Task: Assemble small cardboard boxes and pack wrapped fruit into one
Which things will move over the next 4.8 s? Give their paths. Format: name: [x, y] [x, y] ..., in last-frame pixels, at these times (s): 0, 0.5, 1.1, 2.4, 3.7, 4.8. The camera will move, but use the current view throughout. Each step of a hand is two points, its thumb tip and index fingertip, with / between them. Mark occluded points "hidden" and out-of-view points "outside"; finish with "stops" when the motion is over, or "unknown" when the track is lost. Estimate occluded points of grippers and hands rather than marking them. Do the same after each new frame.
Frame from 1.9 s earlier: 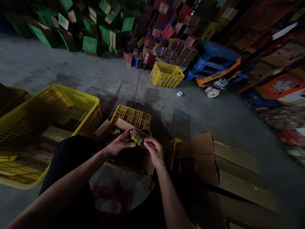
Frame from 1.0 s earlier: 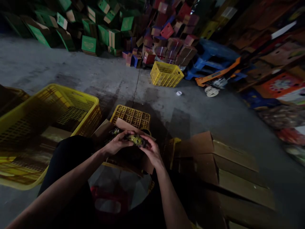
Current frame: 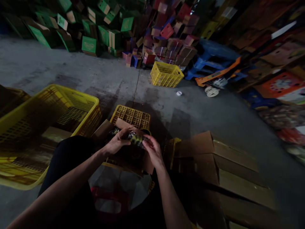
plastic-wrapped green fruit: [136, 138] [136, 138] [138, 139] [139, 149] hidden hidden
plastic-wrapped green fruit: [115, 132] hidden hidden [117, 132] [138, 139] [137, 140]
left hand: [132, 143]/[133, 126] [132, 139]/[132, 133] [132, 138]/[132, 134] [119, 130]/[122, 126] [132, 137]/[134, 130] [133, 140]/[135, 134]
right hand: [143, 140]/[144, 135] [143, 141]/[144, 133] [145, 140]/[143, 136] [143, 149]/[137, 146] [144, 140]/[143, 140] [139, 146]/[142, 132]

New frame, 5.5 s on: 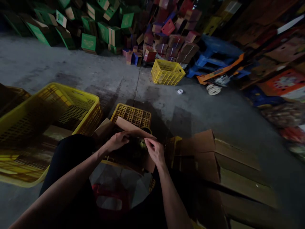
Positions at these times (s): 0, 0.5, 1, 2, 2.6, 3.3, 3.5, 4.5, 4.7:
plastic-wrapped green fruit: hidden hidden [116, 139] [135, 142] [138, 139] [138, 140] [139, 142] [138, 138] [140, 140]
left hand: [128, 140]/[131, 133] [119, 133]/[122, 133] [111, 137]/[112, 138] [134, 138]/[134, 140] [132, 134]/[135, 132] [133, 139]/[133, 129] [134, 140]/[135, 132] [127, 128]/[128, 127] [119, 126]/[120, 124]
right hand: [146, 139]/[142, 139] [146, 142]/[142, 142] [140, 146]/[137, 143] [142, 139]/[140, 136] [145, 138]/[143, 135] [147, 137]/[146, 131] [145, 139]/[145, 136] [146, 140]/[144, 137] [147, 141]/[144, 140]

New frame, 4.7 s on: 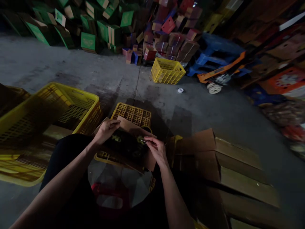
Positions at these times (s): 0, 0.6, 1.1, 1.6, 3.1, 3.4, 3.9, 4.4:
plastic-wrapped green fruit: [141, 139] [136, 153] hidden hidden hidden hidden hidden hidden
plastic-wrapped green fruit: [116, 138] [118, 139] [124, 143] [137, 140] [136, 136] [135, 134] [135, 136] [138, 138]
left hand: [119, 125]/[120, 123] [112, 141]/[120, 138] [121, 147]/[124, 140] [132, 140]/[133, 134] [133, 137]/[134, 129] [132, 137]/[133, 130] [134, 140]/[135, 131] [126, 128]/[128, 127]
right hand: [147, 141]/[144, 139] [142, 154]/[136, 156] [141, 144]/[137, 141] [145, 139]/[145, 138] [145, 139]/[144, 137] [145, 138]/[144, 136] [145, 139]/[144, 139] [141, 141]/[140, 134]

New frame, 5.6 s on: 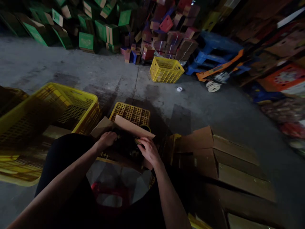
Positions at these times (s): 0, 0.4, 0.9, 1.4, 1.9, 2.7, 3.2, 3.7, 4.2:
plastic-wrapped green fruit: hidden [128, 136] [132, 139] [136, 137] [135, 136] [135, 138] [135, 137] [136, 136] [137, 139]
left hand: [114, 141]/[117, 142] [122, 133]/[125, 133] [127, 130]/[128, 130] [130, 135]/[132, 133] [130, 136]/[129, 132] [130, 134]/[132, 132] [130, 139]/[130, 124] [131, 139]/[133, 133] [126, 136]/[129, 127]
right hand: [139, 145]/[136, 141] [137, 146]/[134, 139] [140, 138]/[139, 136] [144, 135]/[143, 135] [140, 138]/[140, 135] [135, 145]/[137, 130] [140, 138]/[141, 133] [139, 140]/[141, 132] [137, 144]/[138, 133]

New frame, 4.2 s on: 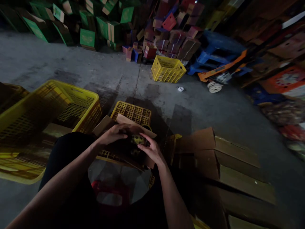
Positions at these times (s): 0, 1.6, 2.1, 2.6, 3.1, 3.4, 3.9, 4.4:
left hand: [127, 136]/[131, 127] [128, 130]/[128, 130] [132, 135]/[134, 131] [133, 139]/[134, 134] [130, 129]/[134, 131] [131, 133]/[132, 131] [132, 138]/[133, 131] [133, 139]/[136, 131]
right hand: [139, 144]/[139, 133] [140, 140]/[141, 132] [144, 138]/[144, 135] [144, 139]/[145, 135] [145, 138]/[148, 137] [144, 138]/[146, 136] [144, 137]/[144, 130] [143, 140]/[144, 140]

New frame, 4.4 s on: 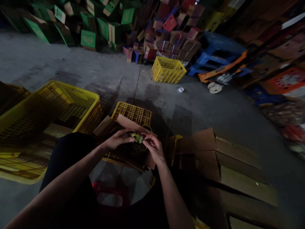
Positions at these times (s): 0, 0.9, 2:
plastic-wrapped green fruit: [137, 137] [138, 135] [123, 134]
left hand: [134, 139]/[136, 131] [133, 142]/[135, 126] [121, 134]/[121, 126]
right hand: [143, 141]/[145, 141] [142, 141]/[146, 129] [141, 141]/[140, 134]

